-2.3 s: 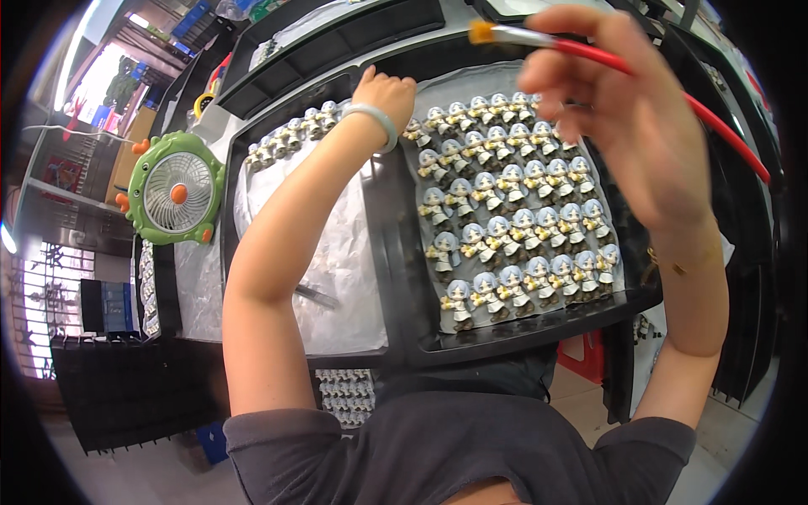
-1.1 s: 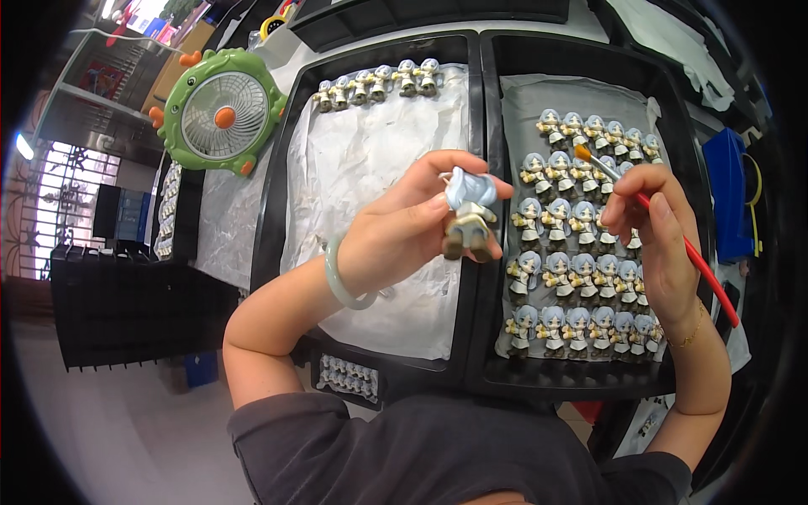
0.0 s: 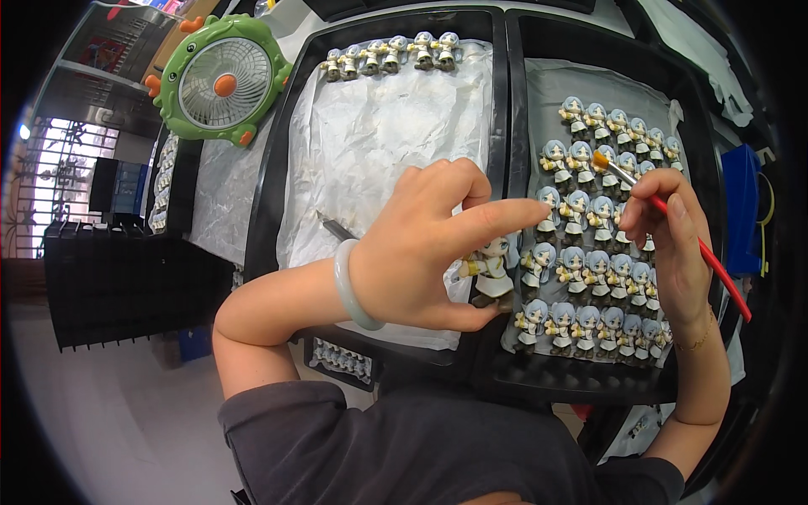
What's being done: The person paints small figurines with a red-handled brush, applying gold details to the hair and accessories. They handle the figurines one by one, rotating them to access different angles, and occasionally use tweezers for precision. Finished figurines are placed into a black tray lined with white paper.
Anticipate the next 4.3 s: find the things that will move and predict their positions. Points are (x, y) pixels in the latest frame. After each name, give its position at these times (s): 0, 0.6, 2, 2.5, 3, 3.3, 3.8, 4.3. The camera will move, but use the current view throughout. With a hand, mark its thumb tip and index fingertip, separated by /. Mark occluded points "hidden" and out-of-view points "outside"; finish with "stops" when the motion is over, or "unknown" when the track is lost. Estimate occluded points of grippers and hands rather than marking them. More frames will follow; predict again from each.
red-handled brush: (675, 220) (670, 221) (630, 338) (679, 266) (679, 238) (673, 233) (666, 239) (612, 344)
blue-haired figurine in white robe: (492, 268) (493, 254) hidden (480, 49) stops
blue-haired figurine in white robe: (573, 116) (573, 116) (573, 116) (586, 91) (492, 219) (501, 257) (497, 256) (504, 267)
left hand: (473, 290)/(531, 213) (480, 280)/(507, 201) (518, 54)/(531, 37) (575, 76)/(583, 69) (471, 291)/(508, 154) (485, 296)/(526, 209) (490, 291)/(513, 208) (497, 296)/(529, 216)
right hand: (679, 192)/(636, 193) (674, 197)/(631, 194) (589, 323)/(596, 300) (653, 241)/(644, 216) (677, 221)/(637, 209) (675, 218)/(635, 207) (670, 237)/(627, 232) (575, 336)/(577, 308)

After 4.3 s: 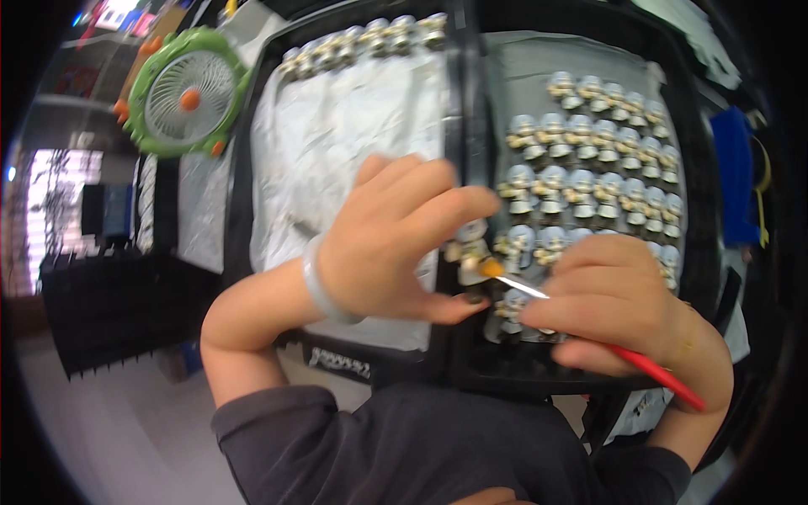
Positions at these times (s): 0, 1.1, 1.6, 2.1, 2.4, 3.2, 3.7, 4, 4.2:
red-handled brush: (593, 337) hidden hidden hidden (738, 219) (634, 184) (621, 184) stops
blue-haired figurine in white robe: (563, 91) (563, 91) (563, 91) (551, 85) (493, 87) (392, 227) (416, 238) stops
left hand: (466, 289)/(489, 201) (463, 172)/(476, 109) (479, 157)/(494, 104) (555, 70)/(539, 54) (469, 65)/(497, 45) (406, 270)/(398, 165) (442, 288)/(422, 185) (443, 281)/(424, 189) (439, 274)/(422, 187)

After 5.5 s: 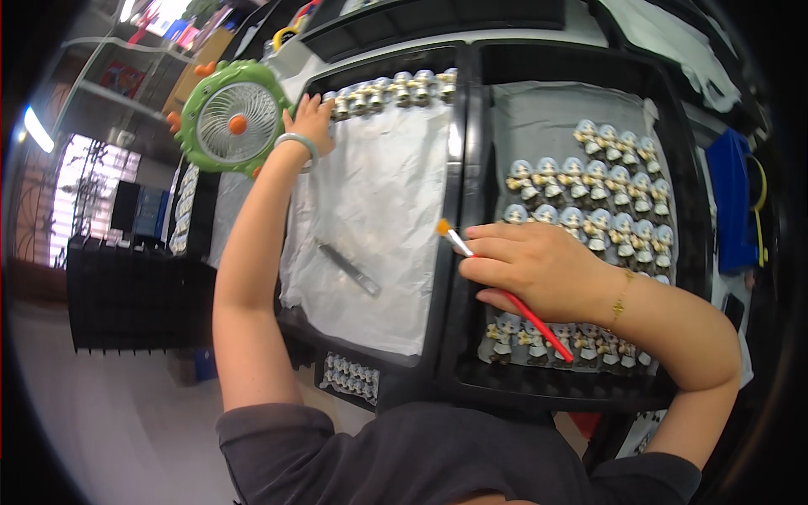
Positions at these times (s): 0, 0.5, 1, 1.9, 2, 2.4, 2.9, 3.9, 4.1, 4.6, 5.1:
red-handled brush: (508, 294) (524, 309) (517, 295) (450, 276) (449, 277) (446, 275) (449, 277) (454, 279) (455, 279) (454, 279) (478, 226)
blue-haired figurine in white robe: (587, 136) (586, 138) (476, 131) (399, 232) (399, 234) (404, 237) (412, 238) (428, 268) (429, 268) (429, 264) (366, 200)
left hand: (323, 142)/(329, 102) (587, 135)/(574, 119) (470, 179)/(483, 92) (408, 250)/(401, 186) (405, 248)/(404, 188) (404, 257)/(409, 186) (413, 259)/(416, 190) (429, 302)/(419, 215) (428, 294)/(422, 215) (429, 290)/(425, 213) (396, 249)/(365, 149)
right hand: (491, 295)/(487, 275) (484, 297)/(478, 277) (490, 297)/(484, 277) (507, 293)/(487, 272) stops

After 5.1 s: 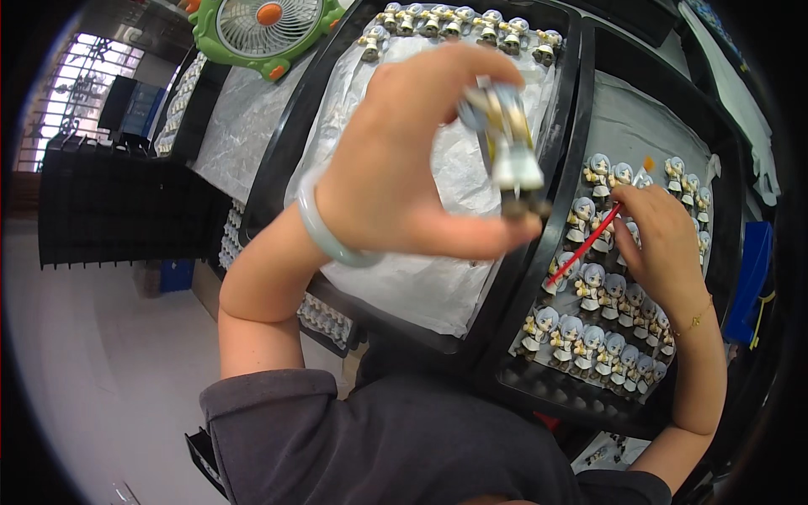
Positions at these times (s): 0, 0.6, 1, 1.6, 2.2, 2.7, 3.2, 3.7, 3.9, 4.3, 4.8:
red-handled brush: (602, 227) (609, 213) stops
black and silver utility knife: (351, 179) (351, 179) (376, 202) (761, 225) (418, 151) (416, 152) (430, 140) (444, 173) (440, 173) (443, 177) (447, 182)
blue-haired figurine in white robe: (508, 145) (433, 51) outside (479, 196) (471, 251) (466, 269) (454, 227) (457, 243) (457, 241) (458, 244) (459, 249)
left hand: (496, 218)/(507, 76) outside outside (466, 241)/(498, 170) (452, 287)/(496, 220) (449, 286)/(489, 235) (427, 284)/(474, 202) (433, 285)/(482, 218) (435, 282)/(480, 218) (436, 282)/(478, 224) (435, 288)/(479, 228)
right hand: (629, 226)/(620, 198) (451, 224)/(443, 208) (385, 202)/(376, 192) unknown

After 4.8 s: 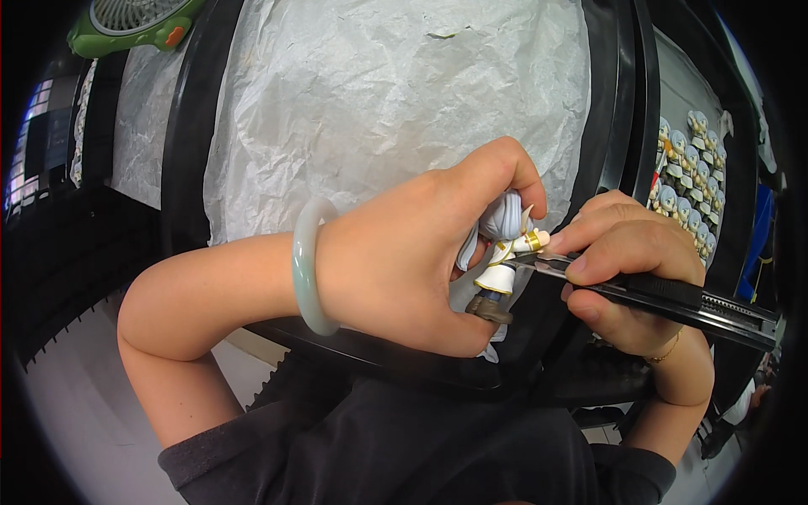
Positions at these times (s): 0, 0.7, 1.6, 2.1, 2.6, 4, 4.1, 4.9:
black and silver utility knife: (650, 295) (649, 297) (645, 301) (674, 267) (671, 252) (450, 251) (453, 258) (496, 219)
blue-haired figurine in white robe: (504, 256) (503, 259) (501, 261) (496, 221) outside hidden hidden outside
blue-haired figurine in white robe: (698, 128) (698, 128) (698, 128) (698, 128) (698, 128) (698, 128) (698, 128) (739, 127)
left hand: (474, 316)/(530, 223) (475, 315)/(528, 223) (469, 316)/(524, 226) (474, 279)/(526, 176) outside outside outside (750, 118)/(724, 91)
right hand: (557, 321)/(579, 278) (553, 322)/(579, 277) (545, 323)/(576, 281) (601, 278)/(613, 243) (571, 236)/(575, 220) (475, 256)/(478, 244) (475, 260)/(478, 251) (516, 399)/(505, 371)

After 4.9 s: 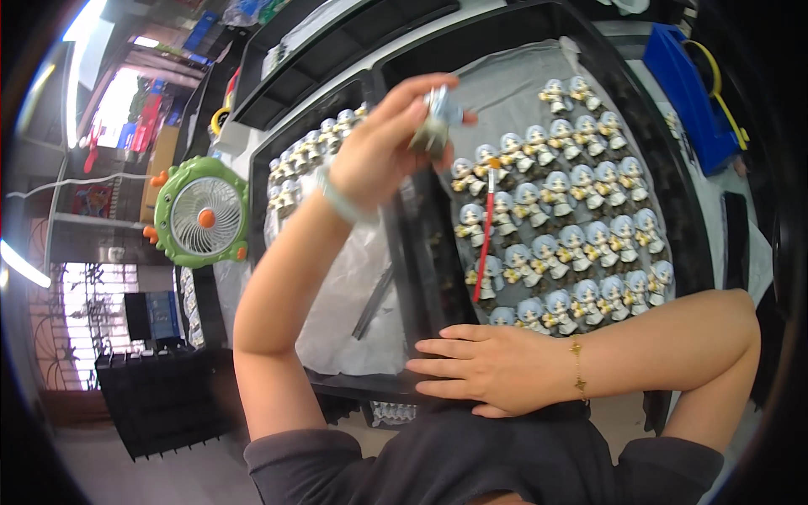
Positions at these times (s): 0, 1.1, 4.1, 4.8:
blue-haired figurine in white robe: (437, 120) (388, 282) hidden (397, 227)
left hand: (430, 102)/(453, 85) (386, 310)/(366, 240) (407, 185)/(436, 153) (415, 285)/(413, 203)
right hand: (475, 412)/(426, 383) (487, 414)/(435, 390) (603, 162)/(583, 151) (534, 291)/(509, 264)

